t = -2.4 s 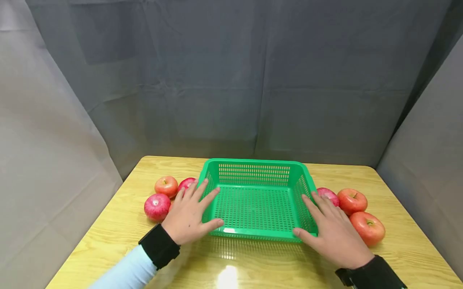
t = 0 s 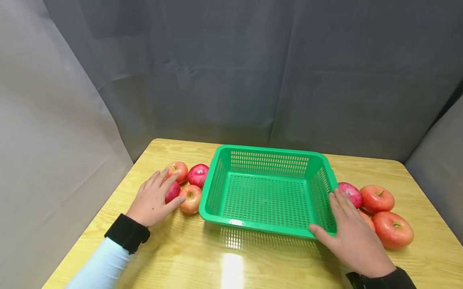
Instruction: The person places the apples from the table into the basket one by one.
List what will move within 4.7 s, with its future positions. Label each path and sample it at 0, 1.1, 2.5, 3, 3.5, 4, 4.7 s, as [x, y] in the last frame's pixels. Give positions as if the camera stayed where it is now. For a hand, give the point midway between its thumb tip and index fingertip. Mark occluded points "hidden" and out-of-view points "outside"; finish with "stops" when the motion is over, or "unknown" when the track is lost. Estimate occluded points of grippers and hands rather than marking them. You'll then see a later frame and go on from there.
dark pink-red apple: [169, 192] [169, 192] [169, 192] [169, 188] [175, 179] [192, 168] [227, 162]
left hand: [190, 185] [185, 190] [185, 190] [184, 184] [190, 177] [206, 167] [241, 160]

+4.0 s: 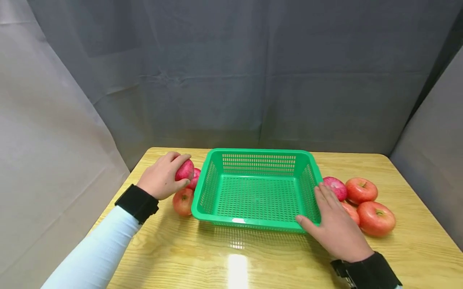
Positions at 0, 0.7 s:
dark pink-red apple: [183, 170] [215, 162]
left hand: [198, 169] [229, 160]

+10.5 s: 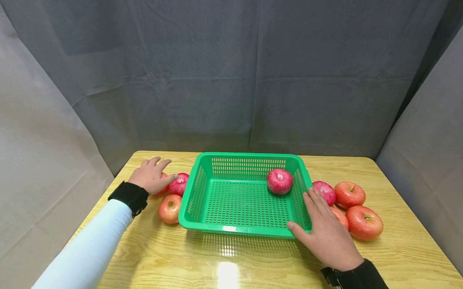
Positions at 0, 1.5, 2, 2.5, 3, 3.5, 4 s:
left hand: [182, 168] [179, 178] [180, 180] [179, 179] [178, 180] stops

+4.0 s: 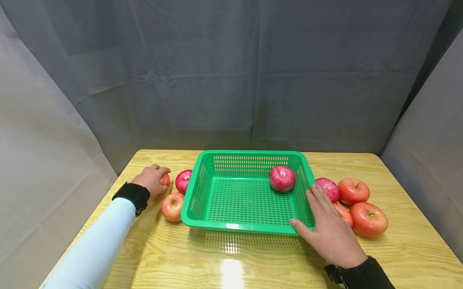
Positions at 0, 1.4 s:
orange-red apple: [162, 181] [188, 156]
left hand: [177, 178] [203, 156]

